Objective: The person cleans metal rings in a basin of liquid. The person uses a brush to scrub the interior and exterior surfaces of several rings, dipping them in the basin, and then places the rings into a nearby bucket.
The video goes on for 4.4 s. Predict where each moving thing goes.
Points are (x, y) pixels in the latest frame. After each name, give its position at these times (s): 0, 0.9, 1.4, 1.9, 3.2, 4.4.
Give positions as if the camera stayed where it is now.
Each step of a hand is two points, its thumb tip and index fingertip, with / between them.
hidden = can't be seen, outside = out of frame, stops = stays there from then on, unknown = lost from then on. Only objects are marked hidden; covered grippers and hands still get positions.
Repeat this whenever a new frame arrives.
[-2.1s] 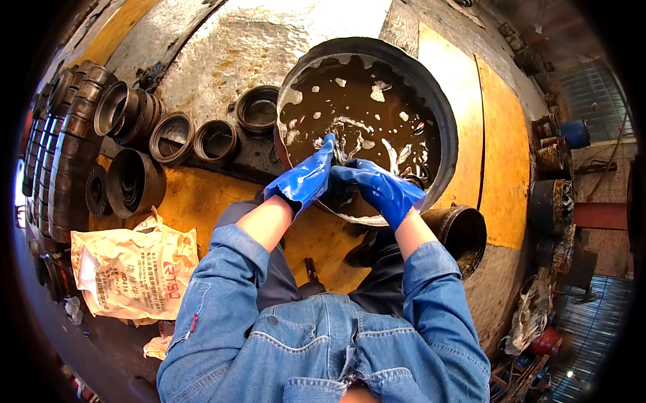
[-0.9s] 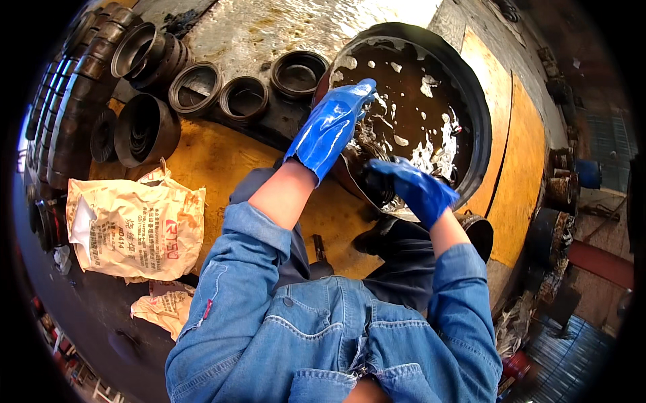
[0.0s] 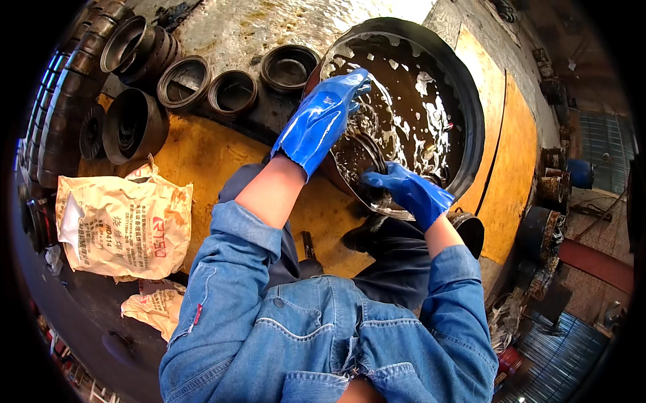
bunch of thin metal rings: (363, 158) (366, 144) (362, 158) (362, 155) (348, 145) (363, 154)
right hand: (364, 172)/(369, 168) (361, 167)/(360, 163) (369, 176)/(369, 170) (361, 176)/(366, 173) (347, 150)/(355, 147) (365, 176)/(369, 173)

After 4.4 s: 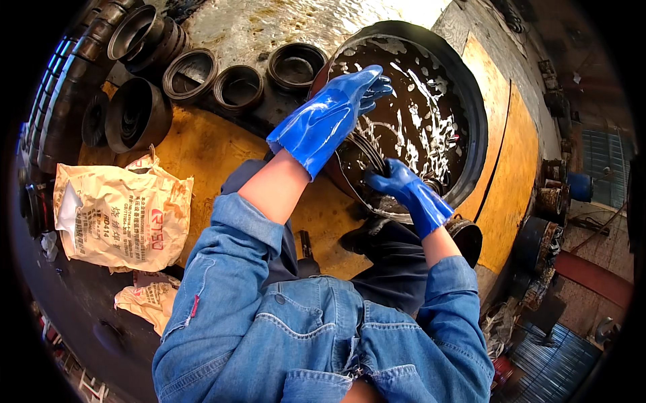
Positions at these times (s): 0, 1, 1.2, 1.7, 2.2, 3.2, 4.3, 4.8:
bunch of thin metal rings: (365, 156) (364, 149) (353, 141) (351, 142) hidden hidden (369, 154) (384, 135)
left hand: (374, 69)/(383, 77) (372, 71)/(380, 74) (371, 70)/(379, 74) (371, 71)/(378, 74) (365, 69)/(374, 72) (370, 70)/(382, 74) (373, 66)/(383, 74) (385, 98)/(380, 100)
right hand: (367, 178)/(370, 175) (364, 163)/(374, 164) (345, 143)/(360, 142) (349, 146)/(355, 143) (340, 143)/(350, 136) (358, 146)/(356, 140) (373, 166)/(379, 167) (384, 142)/(380, 142)

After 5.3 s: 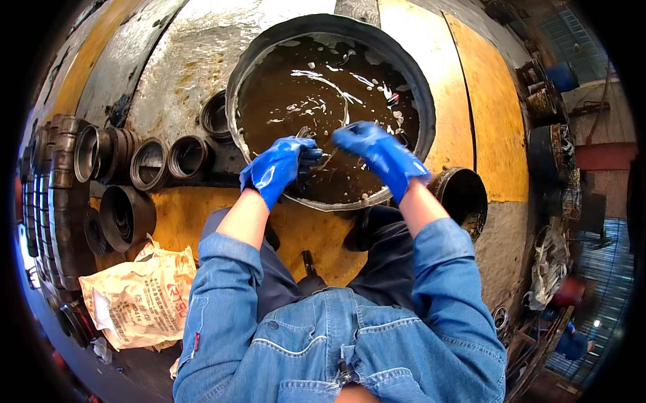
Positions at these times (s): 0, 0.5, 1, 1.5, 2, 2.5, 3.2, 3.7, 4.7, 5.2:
bunch of thin metal rings: (306, 157) (299, 146) (299, 141) (298, 152) (314, 138) (297, 153) (317, 144) (303, 146) (313, 141) (307, 142)
brush with red-tipped black handle: (391, 100) (376, 108) (356, 120) (338, 132) (354, 121) (324, 165) (360, 141) (353, 129) (379, 131) (348, 127)
left hand: (304, 143)/(314, 143) (306, 145)/(309, 149) (305, 152)/(309, 144) (305, 160)/(311, 148) (313, 141)/(318, 142) (272, 116)/(298, 130) (309, 148)/(312, 144) (300, 158)/(306, 144) (313, 149)/(314, 146) (300, 155)/(304, 143)
right hand: (334, 138)/(339, 142) (378, 98)/(385, 104) (372, 100)/(372, 103) (327, 128)/(321, 137) (350, 118)/(347, 125) (310, 163)/(307, 158) (354, 140)/(354, 143) (345, 120)/(340, 132) (374, 122)/(370, 133) (339, 119)/(338, 129)

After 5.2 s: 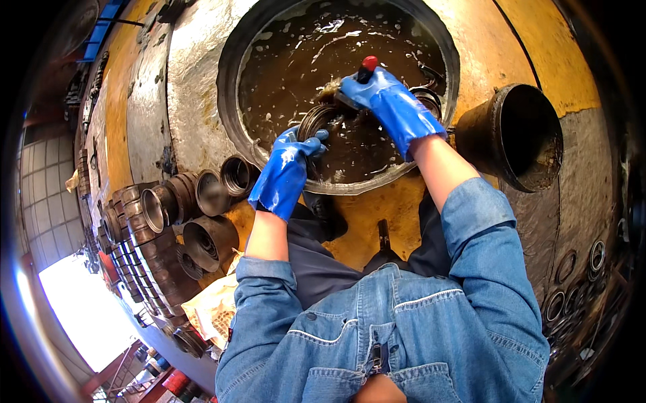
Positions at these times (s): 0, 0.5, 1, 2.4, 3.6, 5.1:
bunch of thin metal rings: (321, 123) (325, 124) (337, 100) (318, 136) (317, 125) (310, 131)
brush with red-tipped black handle: (353, 89) (361, 93) (390, 73) (332, 98) (344, 93) (324, 103)
left hand: (317, 140)/(319, 125) (326, 140)/(329, 121) (338, 131)/(339, 120) (328, 140)/(330, 119) (318, 139)/(323, 127) (321, 143)/(322, 125)
right hand: (340, 85)/(349, 93) (346, 90)/(355, 98) (378, 68)/(385, 76) (320, 102)/(333, 106) (333, 93)/(342, 103) (313, 105)/(319, 109)

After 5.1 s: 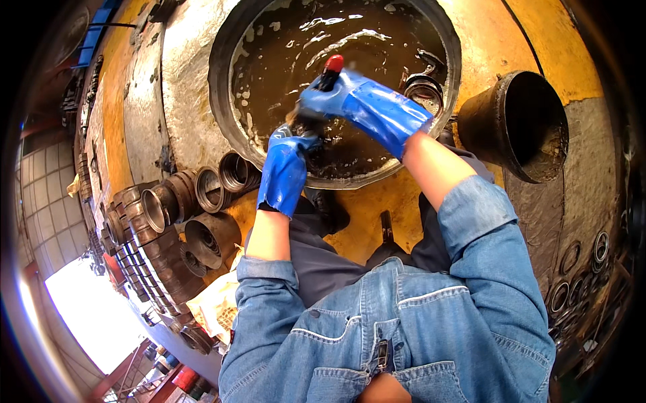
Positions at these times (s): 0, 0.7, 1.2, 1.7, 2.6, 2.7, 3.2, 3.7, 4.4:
bunch of thin metal rings: (306, 125) (320, 118) (330, 103) (310, 118) (328, 100) (328, 95) (306, 129) (309, 128) (328, 107)
brush with red-tipped black handle: (319, 95) (357, 80) (383, 56) (335, 82) (377, 57) (379, 55) (322, 94) (326, 87) (383, 56)
left hand: (317, 136)/(318, 118) (323, 128)/(326, 121) (335, 128)/(336, 118) (313, 134)/(316, 117) (335, 119)/(339, 114) (336, 127)/(337, 115) (313, 134)/(318, 120) (319, 132)/(322, 114) (334, 123)/(337, 119)
right hand: (307, 97)/(313, 102) (340, 81)/(353, 87) (374, 56)/(382, 66) (326, 86)/(335, 89) (366, 61)/(377, 64) (372, 57)/(380, 61) (307, 99)/(316, 102) (311, 93)/(323, 98) (373, 57)/(382, 66)

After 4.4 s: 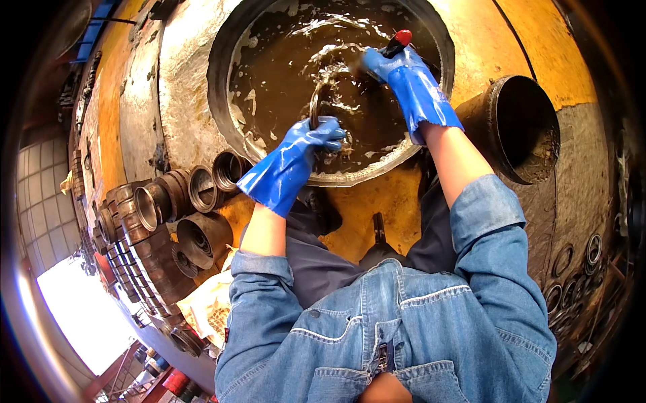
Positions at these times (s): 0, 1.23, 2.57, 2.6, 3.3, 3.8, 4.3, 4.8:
bunch of thin metal rings: (325, 106) (320, 119) (318, 116) (320, 116) (302, 119) (305, 128) (324, 117) (315, 116)
brush with red-tipped black handle: (381, 58) (358, 79) (350, 78) (353, 82) (343, 77) (323, 84) (360, 80) (366, 66)
left hand: (331, 122)/(334, 119) (325, 124)/(333, 126) (320, 127)/(323, 116) (320, 127)/(323, 120) (306, 121)/(311, 115) (312, 133)/(314, 115) (332, 124)/(334, 127) (315, 115)/(323, 112)
right hand: (371, 58)/(380, 68) (344, 80)/(358, 85) (341, 82)/(351, 82) (341, 82)/(352, 83) (329, 78)/(331, 89) (312, 89)/(319, 94) (353, 85)/(362, 85) (349, 70)/(356, 76)

